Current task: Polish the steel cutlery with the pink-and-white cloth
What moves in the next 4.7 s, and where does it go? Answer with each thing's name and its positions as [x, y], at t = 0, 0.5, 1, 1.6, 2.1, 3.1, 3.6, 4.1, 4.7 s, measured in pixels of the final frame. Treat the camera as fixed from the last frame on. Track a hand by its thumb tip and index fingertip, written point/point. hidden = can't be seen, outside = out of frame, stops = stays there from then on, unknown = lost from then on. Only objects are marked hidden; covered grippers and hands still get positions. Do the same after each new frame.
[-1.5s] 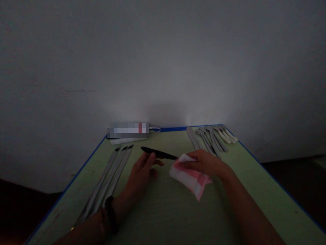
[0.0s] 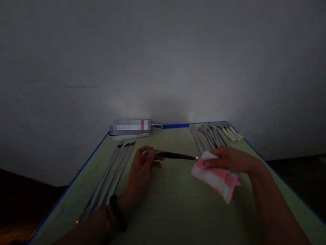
steel table knife: [185, 157] [194, 170] [202, 174] [192, 158] [195, 135] [189, 163] [181, 154] [183, 157] [194, 159]
pink-and-white cloth: [215, 176] [205, 185] [183, 188] [207, 173] [185, 144] [197, 140] [181, 143] [183, 143] [203, 134]
left hand: [156, 152]/[153, 149] [173, 168]/[168, 167] [172, 169]/[168, 171] [156, 151]/[156, 151] [174, 176]/[177, 178] [179, 185]/[172, 198] [177, 173]/[175, 181] [178, 176]/[177, 182] [179, 180]/[178, 189]
right hand: [206, 166]/[214, 173] [191, 173]/[206, 180] [174, 176]/[178, 178] [196, 161]/[199, 167] [195, 134]/[188, 135] [206, 132]/[198, 134] [191, 137]/[186, 133] [196, 135]/[185, 134] [217, 129]/[208, 128]

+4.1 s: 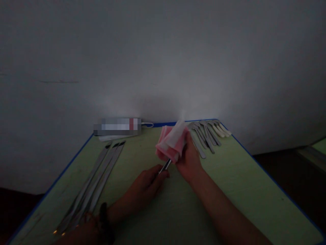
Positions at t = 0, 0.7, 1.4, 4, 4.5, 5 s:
steel table knife: [172, 156] [183, 157] [181, 153] [165, 166] [162, 160] [169, 147]
pink-and-white cloth: [172, 142] [193, 132] [198, 130] hidden [166, 137] [177, 123]
left hand: [167, 175]/[167, 181] [168, 180]/[167, 188] [163, 173]/[167, 182] [166, 175]/[165, 175] [162, 174]/[159, 180] [161, 169]/[161, 175]
right hand: [186, 133]/[175, 133] [206, 127]/[198, 126] [214, 129]/[205, 125] unknown

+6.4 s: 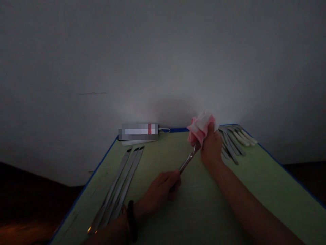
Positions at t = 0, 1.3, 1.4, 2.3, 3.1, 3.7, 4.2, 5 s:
steel table knife: [192, 154] [185, 146] [185, 146] [180, 148] stops
left hand: [179, 171]/[176, 192] [174, 167]/[176, 177] [176, 169]/[177, 175] [177, 162]/[176, 177] [176, 164]/[176, 179] [175, 164]/[175, 181] [175, 165]/[175, 184] [175, 165]/[175, 184]

